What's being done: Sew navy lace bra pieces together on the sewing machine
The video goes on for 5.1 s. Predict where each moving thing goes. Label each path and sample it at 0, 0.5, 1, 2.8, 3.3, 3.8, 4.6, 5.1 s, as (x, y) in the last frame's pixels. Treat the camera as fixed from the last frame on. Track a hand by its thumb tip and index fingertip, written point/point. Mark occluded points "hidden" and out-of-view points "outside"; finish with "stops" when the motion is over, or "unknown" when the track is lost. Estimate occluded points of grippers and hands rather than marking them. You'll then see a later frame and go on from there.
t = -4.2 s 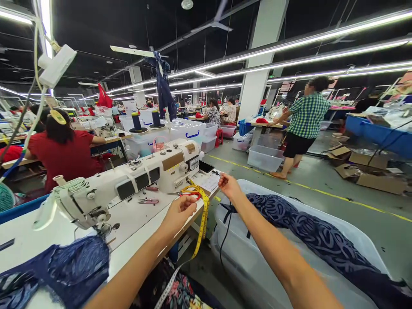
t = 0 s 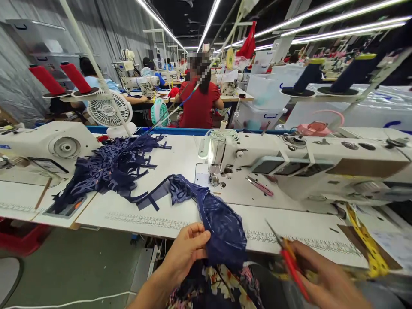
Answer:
navy lace bra: (209, 215) (225, 222) (233, 223) (241, 224) (213, 237) (207, 276) (214, 233) (214, 205)
red and yellow handled scissors: (288, 257) (270, 281) (269, 284) (270, 279) (289, 212) (300, 213) stops
left hand: (211, 231)/(205, 237) (231, 248)/(224, 253) (240, 250)/(229, 255) (247, 253)/(234, 261) (204, 253)/(200, 262) unknown
right hand: (280, 264)/(285, 271) (275, 289)/(280, 286) (270, 290)/(275, 290) (262, 280)/(277, 303) (290, 217)/(294, 218) (252, 276)/(250, 278) (267, 247)/(255, 235) (266, 212)/(258, 209)

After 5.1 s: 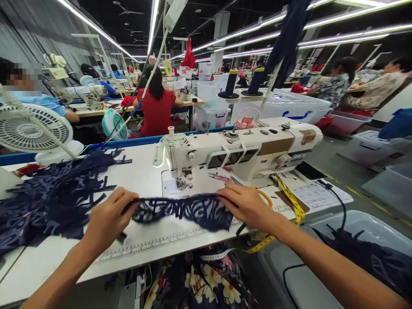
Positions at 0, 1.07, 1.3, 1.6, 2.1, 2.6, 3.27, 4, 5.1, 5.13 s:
navy lace bra: (180, 210) (184, 208) (183, 208) (183, 208) (185, 209) (187, 207) (185, 205) (188, 209) (192, 212) (192, 211)
pink thread snips: (220, 178) (220, 178) (220, 178) (220, 178) (220, 178) (213, 174) (217, 178) hidden (201, 189) (201, 190)
left hand: (138, 205)/(139, 203) (202, 244)/(195, 214) (201, 251)/(194, 214) (203, 248)/(195, 214) (196, 229)/(190, 207) (184, 200)/(183, 202) (182, 199)/(180, 198) (184, 201)/(182, 193) stops
right hand: (224, 202)/(218, 201) (182, 199)/(183, 197) (181, 200)/(184, 197) (180, 200)/(183, 197) (191, 195)/(190, 197) (212, 182)/(209, 183) (217, 181)/(215, 181) (195, 195)/(197, 203) (197, 190)/(204, 199) (200, 187)/(206, 194)

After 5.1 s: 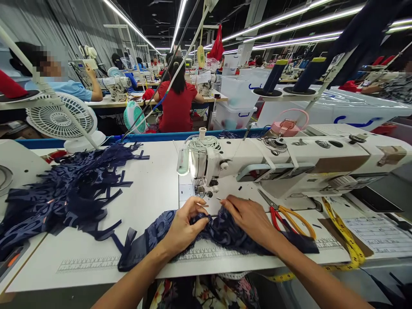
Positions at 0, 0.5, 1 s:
navy lace bra: (212, 227) (201, 218) (195, 217)
pink thread snips: (223, 202) (242, 189) (242, 189)
left hand: (205, 217)/(205, 205) (196, 231)/(202, 222) (208, 255)/(206, 226)
right hand: (223, 200)/(228, 208) (218, 228)/(208, 222) (192, 207)/(200, 207)

